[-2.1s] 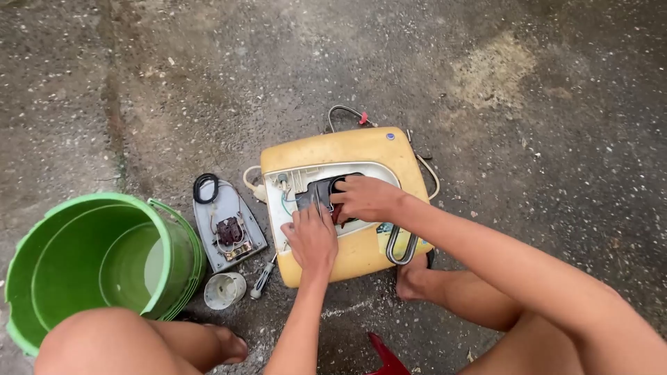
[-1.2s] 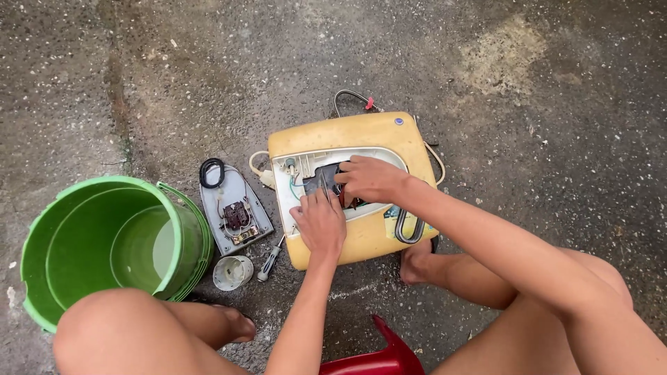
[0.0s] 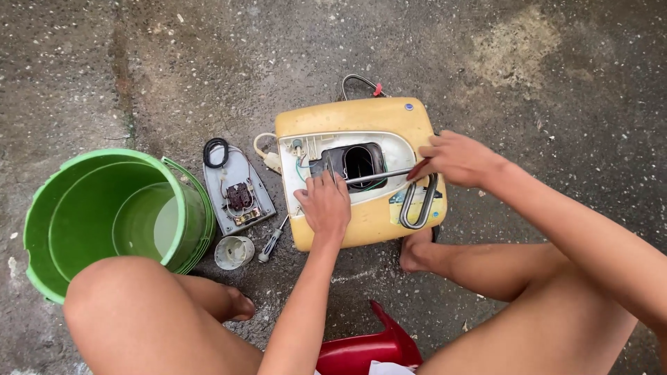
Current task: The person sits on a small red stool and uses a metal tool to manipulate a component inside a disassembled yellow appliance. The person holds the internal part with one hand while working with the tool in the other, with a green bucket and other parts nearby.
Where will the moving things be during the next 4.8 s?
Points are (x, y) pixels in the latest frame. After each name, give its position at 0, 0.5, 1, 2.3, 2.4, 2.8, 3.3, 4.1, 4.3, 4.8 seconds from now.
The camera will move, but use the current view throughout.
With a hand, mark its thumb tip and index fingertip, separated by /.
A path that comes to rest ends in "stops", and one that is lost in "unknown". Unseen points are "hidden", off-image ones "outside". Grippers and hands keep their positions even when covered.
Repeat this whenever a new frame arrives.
bent metal heating element: (396, 173) (405, 174) (413, 171) (409, 171) stops
red and grey sandpaper piece: (418, 169) (467, 172) hidden (419, 198) (420, 196) (438, 188) (435, 185) (426, 222) (427, 217) (427, 215)
left hand: (337, 175)/(334, 185) (338, 174)/(319, 160) (396, 178)/(394, 164) (399, 174)/(389, 176) (398, 174)/(389, 175) (399, 173)/(389, 175) (396, 173)/(392, 173) (396, 174)/(390, 178) stops
right hand: (440, 166)/(412, 180) (455, 188)/(454, 167) (436, 196)/(432, 183) (416, 210)/(417, 197) (417, 206)/(420, 191) (438, 194)/(438, 178) (433, 193)/(436, 181) (429, 209)/(429, 210) (423, 210)/(439, 209) (427, 223)/(429, 212)

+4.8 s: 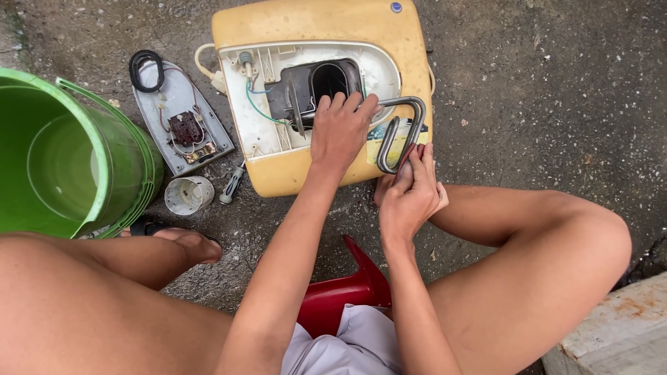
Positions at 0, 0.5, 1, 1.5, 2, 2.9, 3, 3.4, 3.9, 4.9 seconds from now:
red and grey sandpaper piece: (410, 156) (401, 162) (407, 149) (409, 155) (419, 120) (404, 161) (407, 150) (416, 135) (406, 151) (417, 114)
right hand: (409, 166)/(412, 152) (401, 157)/(414, 151) (408, 147)/(418, 140) (407, 149)/(416, 147) (422, 118)/(427, 117) (405, 162)/(411, 160) (414, 149)/(416, 146) (413, 129)/(424, 129) (408, 149)/(412, 148) (411, 115)/(412, 96)

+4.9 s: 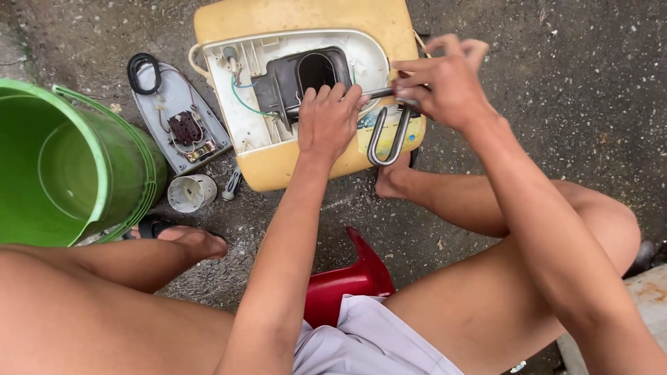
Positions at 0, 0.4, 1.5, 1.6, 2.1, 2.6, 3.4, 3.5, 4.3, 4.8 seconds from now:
bent metal heating element: (378, 94) (373, 94) (376, 94) (375, 92) (377, 121) (378, 95) (374, 90) (373, 91) (371, 92) (367, 101)
red and grey sandpaper piece: (404, 97) (395, 97) (411, 102) (410, 102) (373, 90) (408, 118) (405, 109) (401, 106) (404, 98) (376, 97)
right hand: (398, 98)/(398, 78) (383, 91)/(381, 79) (403, 92)/(402, 87) (402, 90)/(400, 86) (371, 86)/(360, 81) (407, 103)/(399, 61) (403, 88)/(397, 89) (398, 89)/(393, 97) (407, 94)/(410, 94) (371, 91)/(381, 96)

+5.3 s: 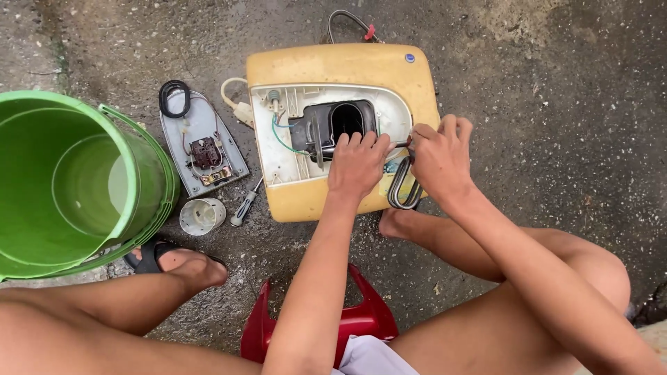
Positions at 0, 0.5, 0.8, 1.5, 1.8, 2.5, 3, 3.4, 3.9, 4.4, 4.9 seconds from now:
red and grey sandpaper piece: (411, 145) (423, 154) (412, 184) (412, 172) (398, 205) (400, 200) (407, 166) (397, 205) (409, 172) (434, 166) (409, 153)
right hand: (417, 147)/(420, 148) (429, 152)/(441, 160) (417, 179)/(418, 192) (427, 154)/(433, 158) (415, 188)/(418, 196) (415, 185)/(417, 193) (423, 148)/(428, 153) (412, 188)/(413, 195) (423, 153)/(428, 159) (418, 151)/(421, 149) (399, 158)/(406, 152)

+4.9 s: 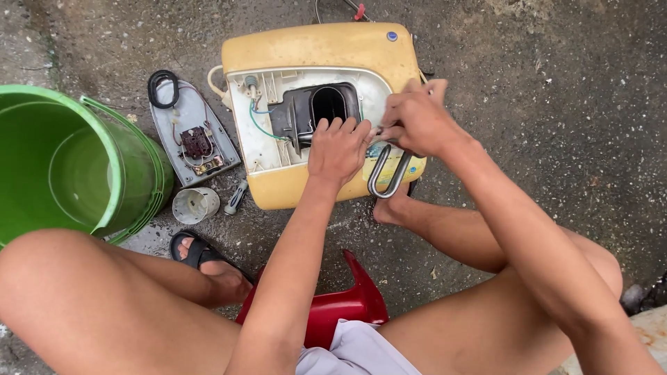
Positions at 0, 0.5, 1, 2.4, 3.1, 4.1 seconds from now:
red and grey sandpaper piece: (392, 134) (402, 149) (426, 152) (390, 156) (402, 140) (390, 176)
right hand: (382, 140)/(388, 133) (377, 139)/(376, 130) (405, 132)/(404, 131) (407, 138)/(409, 146) (405, 111)/(399, 129) (401, 157)/(393, 166)

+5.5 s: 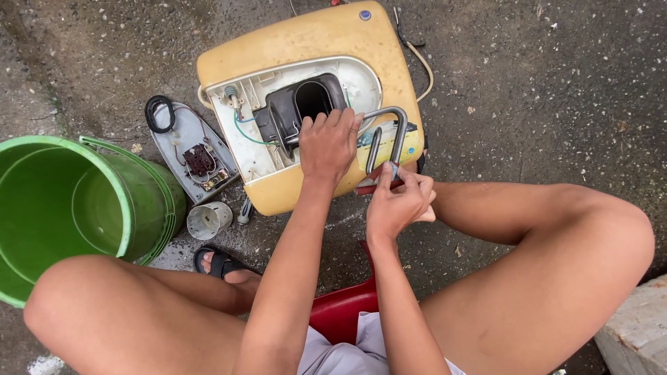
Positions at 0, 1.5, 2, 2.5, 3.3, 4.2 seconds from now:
bent metal heating element: (375, 114) (372, 99) (369, 102) (375, 107) (373, 105) (375, 117)
red and grey sandpaper piece: (375, 182) (381, 153) (380, 165) (396, 134) (398, 122) (382, 113)
right hand: (387, 166)/(394, 171) (397, 133)/(407, 136) (396, 150)/(398, 147) (395, 114)/(401, 106) (389, 103)/(390, 99) (367, 118)/(371, 112)

